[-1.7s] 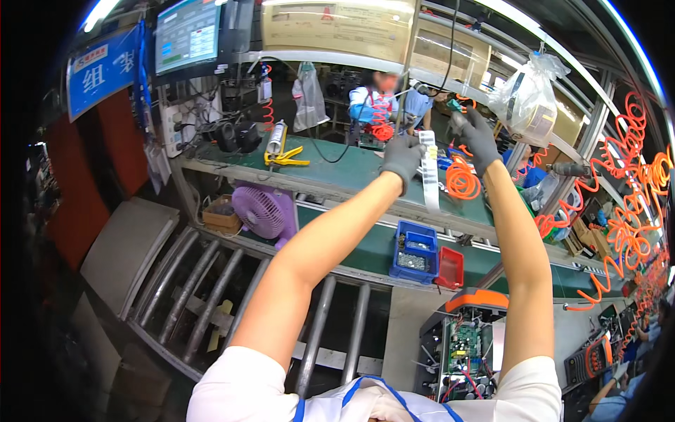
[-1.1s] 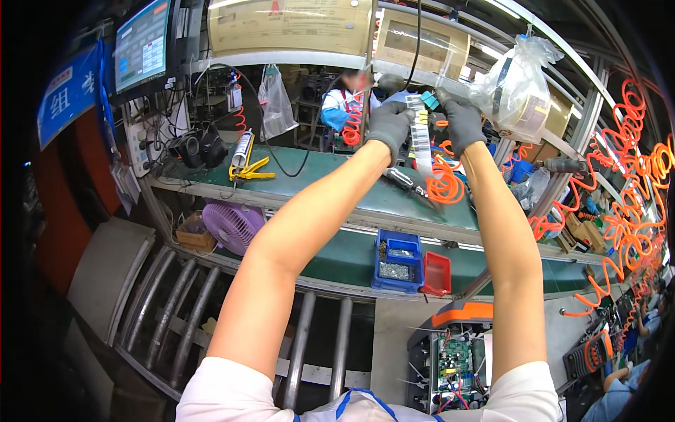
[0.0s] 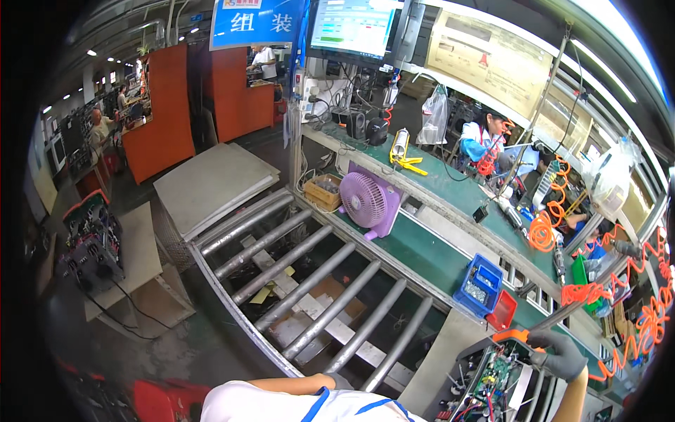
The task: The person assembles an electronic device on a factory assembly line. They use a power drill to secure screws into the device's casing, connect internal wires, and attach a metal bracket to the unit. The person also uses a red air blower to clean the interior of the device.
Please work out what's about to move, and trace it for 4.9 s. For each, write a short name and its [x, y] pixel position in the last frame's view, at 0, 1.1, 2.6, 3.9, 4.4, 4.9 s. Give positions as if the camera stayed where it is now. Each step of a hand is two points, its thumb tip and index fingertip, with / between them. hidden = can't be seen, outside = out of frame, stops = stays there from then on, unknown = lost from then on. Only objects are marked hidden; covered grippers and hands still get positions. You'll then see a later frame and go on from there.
orange and grey open welding machine: [490, 385] [483, 392] [488, 415] [503, 421] [493, 408] [443, 383]
left hand: [343, 398]/[346, 392] [288, 356]/[281, 368] [335, 355]/[333, 347] outside outside [337, 376]/[324, 391]
right hand: [532, 360]/[534, 338] [519, 398]/[518, 398] outside outside outside outside/[389, 419]

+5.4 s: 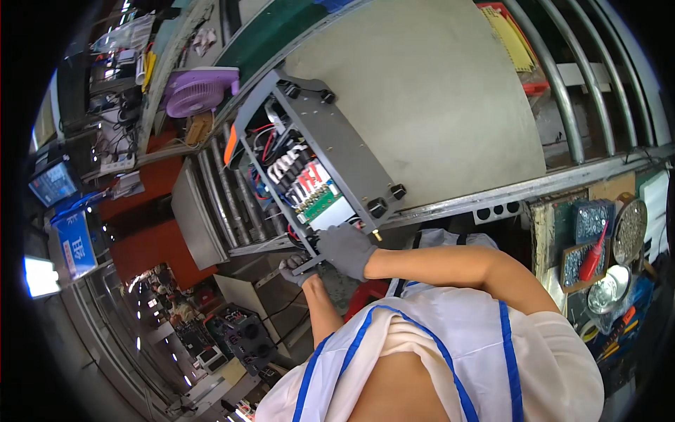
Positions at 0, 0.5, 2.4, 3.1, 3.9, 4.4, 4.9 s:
orange and grey open welding machine: [311, 169] [291, 157] [300, 169] stops
silver rectangular sticker: hidden [552, 307] [552, 307] [554, 308] [552, 276] [502, 217] [486, 201]
left hand: [280, 263]/[293, 269] [306, 237]/[313, 241] [543, 291]/[542, 286] [556, 301]/[556, 293] [526, 287]/[541, 286] [439, 210]/[443, 176] [446, 176]/[445, 172]
right hand: [334, 253]/[333, 249] [467, 259]/[467, 254] [557, 311]/[555, 305] [553, 296]/[548, 290] [566, 273]/[551, 260] [522, 217]/[518, 204] [504, 196]/[508, 187]

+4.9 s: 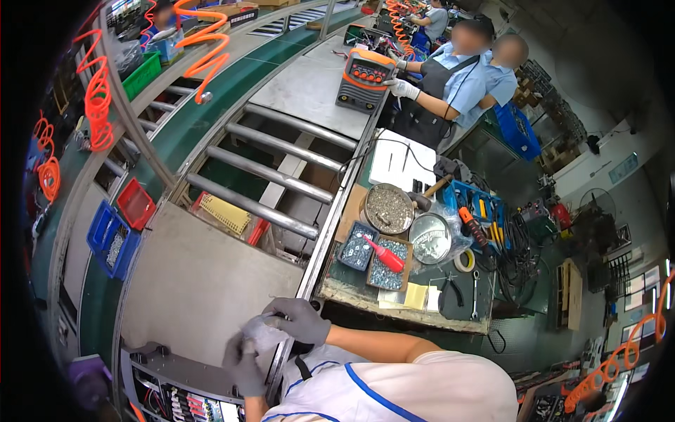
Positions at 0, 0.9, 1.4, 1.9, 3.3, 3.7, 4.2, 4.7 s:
orange and grey open welding machine: [185, 396] [192, 401] [195, 398] [194, 399] [192, 397] [196, 404] [210, 408] [207, 389]
silver rectangular sticker: [264, 332] [224, 316] [195, 365] [198, 374] [183, 364] [188, 371] hidden hidden
left hand: [241, 342]/[240, 340] [232, 390]/[217, 400] [239, 399]/[220, 408] [243, 400]/[222, 409] [233, 396]/[216, 407] [240, 399]/[221, 407] outside outside
right hand: [271, 319]/[270, 313] [226, 307]/[223, 309] [189, 357]/[190, 360] [191, 366]/[192, 369] [209, 391]/[177, 375] [207, 382]/[189, 363] [243, 367]/[242, 364] [232, 368]/[242, 367]

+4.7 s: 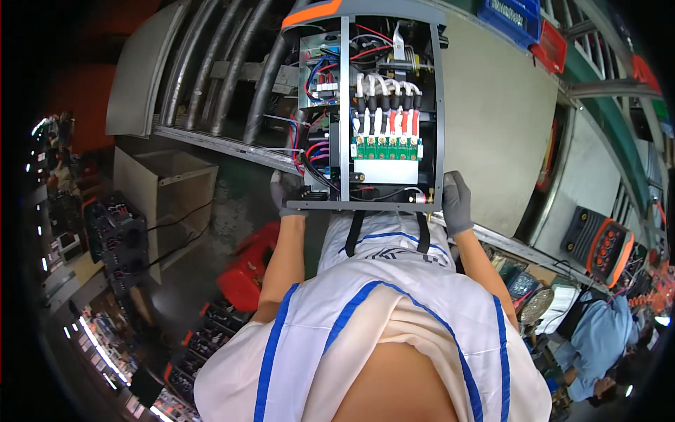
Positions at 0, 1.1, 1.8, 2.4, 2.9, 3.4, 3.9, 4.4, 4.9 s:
orange and grey open welding machine: [367, 111] [408, 76] [484, 90] [436, 60] stops
black power cable: hidden hidden hidden [447, 402] [457, 395] outside outside outside hidden
left hand: [275, 171]/[288, 179] [403, 190]/[394, 189] [547, 210]/[548, 179] [536, 164]/[528, 121] [531, 155]/[524, 109] [519, 148]/[514, 107] [518, 165]/[516, 125] [501, 168]/[498, 125] [497, 192]/[503, 175]
right hand: [448, 176]/[442, 183] [493, 180]/[503, 174] [472, 320]/[471, 315] [450, 397]/[449, 400] [456, 387]/[454, 389] outside outside outside unknown

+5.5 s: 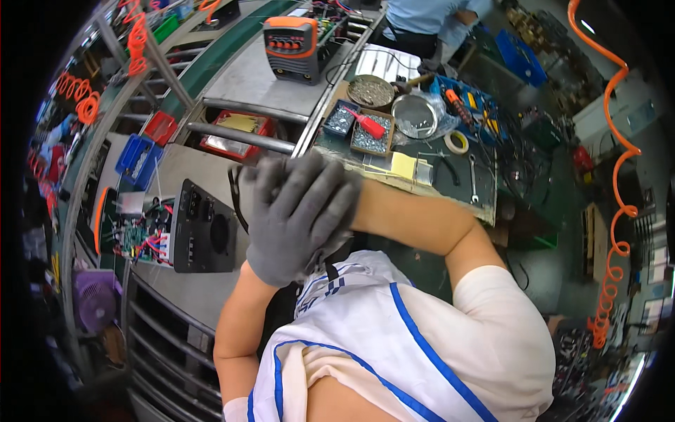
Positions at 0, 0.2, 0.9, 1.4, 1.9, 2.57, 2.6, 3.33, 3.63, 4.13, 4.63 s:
black power cable: [238, 200] [286, 215] [329, 217] [318, 202] hidden hidden hidden hidden hidden hidden hidden
orange and black cordless screwdriver: [460, 108] [460, 108] [462, 112] [442, 61] [306, 217] [291, 212] [291, 212] [306, 206] [299, 216] [300, 220] [305, 215]
left hand: [343, 222]/[338, 186] [266, 214]/[277, 209] [325, 217]/[316, 204] [302, 195]/[316, 193] [253, 230]/[274, 220] [240, 206]/[257, 209] [238, 207]/[254, 209] [266, 195]/[265, 199] [249, 188]/[260, 194] [251, 198]/[260, 201] [259, 198]/[266, 196]
right hand: [280, 176]/[261, 189] [312, 209]/[303, 216] [458, 116]/[459, 109] [445, 61]/[436, 61] [323, 229]/[297, 195] [325, 219]/[282, 191] [323, 219]/[281, 194] [320, 196]/[318, 208] [319, 203]/[315, 214] [322, 206]/[320, 218] [328, 206]/[310, 202]

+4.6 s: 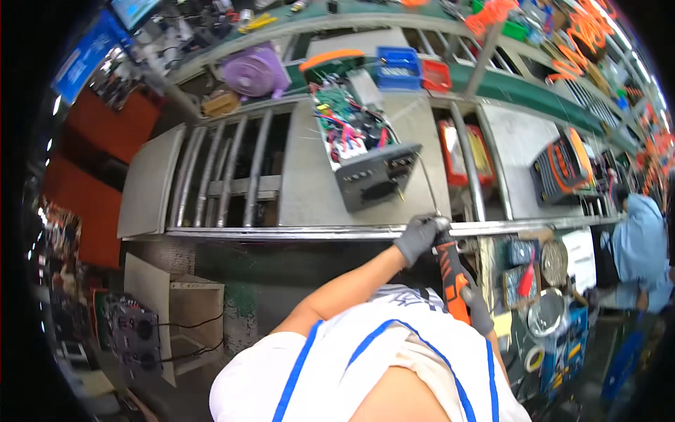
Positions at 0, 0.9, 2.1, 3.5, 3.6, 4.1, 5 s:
black power cable: hidden hidden [403, 223] [398, 220] [399, 219] [396, 221] [389, 222]
orange and black cordless screwdriver: [451, 276] [455, 272] [450, 269] [442, 268] [442, 269] [444, 277] [437, 269]
left hand: [445, 222]/[448, 227] [434, 203]/[442, 212] [416, 168]/[418, 171] [385, 162]/[399, 162] [385, 161]/[399, 162] [389, 164]/[396, 166] [394, 169]/[401, 169]
right hand: [464, 292]/[457, 269] [461, 302]/[457, 263] [461, 293]/[449, 258] [455, 282]/[444, 250] [455, 282]/[444, 250] [453, 298]/[446, 258] [443, 290]/[442, 251]

